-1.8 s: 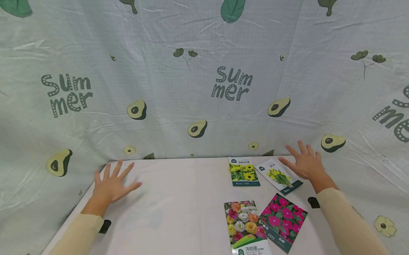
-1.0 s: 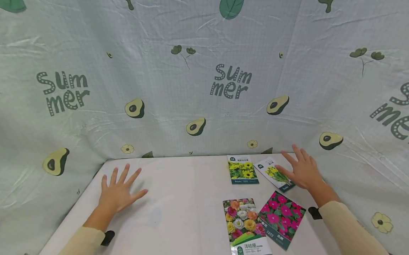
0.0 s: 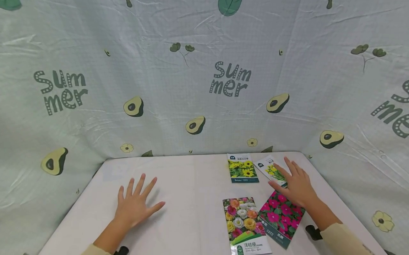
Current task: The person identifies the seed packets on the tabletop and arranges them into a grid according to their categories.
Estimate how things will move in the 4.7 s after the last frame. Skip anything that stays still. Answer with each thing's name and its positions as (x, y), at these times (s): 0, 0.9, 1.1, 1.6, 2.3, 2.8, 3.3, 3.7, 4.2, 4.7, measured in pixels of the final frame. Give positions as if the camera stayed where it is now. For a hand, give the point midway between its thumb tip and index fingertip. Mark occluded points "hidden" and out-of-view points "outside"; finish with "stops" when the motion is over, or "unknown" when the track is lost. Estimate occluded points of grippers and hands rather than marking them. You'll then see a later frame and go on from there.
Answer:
left hand: (158, 190) (184, 205) (193, 207) (215, 208) (234, 213) (248, 218) (257, 221) stops
right hand: (270, 174) (262, 190) (262, 192) (264, 196) (267, 200) (266, 203) stops

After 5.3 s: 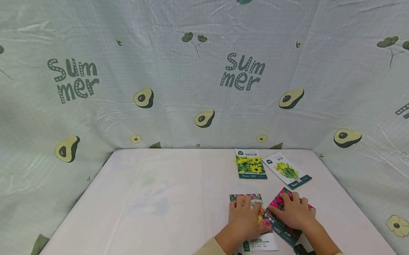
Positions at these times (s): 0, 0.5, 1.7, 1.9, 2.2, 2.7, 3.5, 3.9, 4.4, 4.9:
multicolored flower seed packet: (252, 222) (252, 221) (245, 222) (244, 223) (242, 222) (238, 222) (232, 223) (229, 222) (224, 222) (218, 222)
left hand: (265, 218) (264, 218) (258, 219) (257, 219) (256, 219) (251, 218) (245, 218) (242, 218) (237, 219) (231, 218)

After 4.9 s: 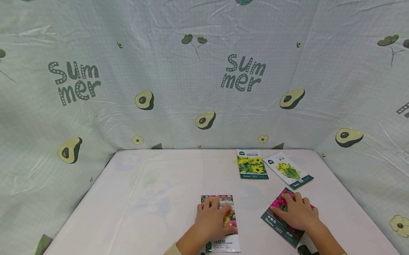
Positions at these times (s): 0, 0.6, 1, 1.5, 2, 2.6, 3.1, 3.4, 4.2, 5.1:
multicolored flower seed packet: (219, 222) (213, 224) (209, 225) (205, 225) (201, 224) (197, 224) (193, 224) stops
left hand: (232, 219) (227, 220) (223, 221) (219, 220) (215, 220) (210, 220) (207, 220) stops

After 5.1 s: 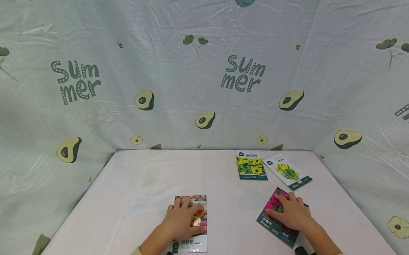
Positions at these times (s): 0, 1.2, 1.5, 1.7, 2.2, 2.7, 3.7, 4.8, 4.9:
magenta flower seed packet: (284, 217) (280, 217) (279, 217) (278, 217) (274, 217) (269, 217) (262, 217) (257, 217) (257, 218)
right hand: (268, 204) (263, 206) (261, 206) (260, 207) (256, 208) (251, 210) (244, 211) (239, 213) (239, 213)

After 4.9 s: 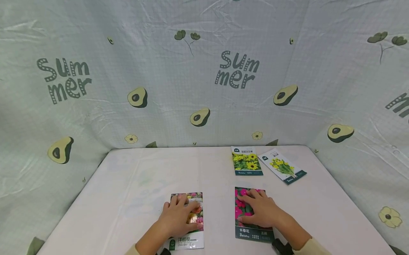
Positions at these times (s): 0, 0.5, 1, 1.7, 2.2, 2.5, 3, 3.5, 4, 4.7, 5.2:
magenta flower seed packet: (252, 213) (250, 213) (246, 214) (242, 216) (238, 217) (236, 217) (234, 217) stops
right hand: (235, 209) (232, 211) (229, 212) (223, 214) (220, 215) (218, 215) (216, 215) (215, 215) (213, 216) (214, 212) (223, 197)

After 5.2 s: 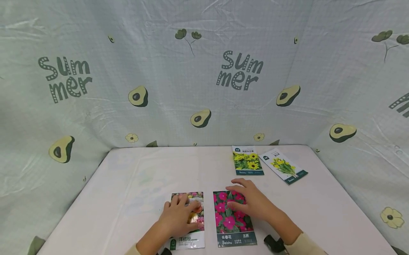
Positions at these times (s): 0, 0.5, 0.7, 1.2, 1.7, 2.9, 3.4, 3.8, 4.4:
right hand: (224, 196) (232, 184) (233, 180) (233, 171) (234, 164) (234, 156) stops

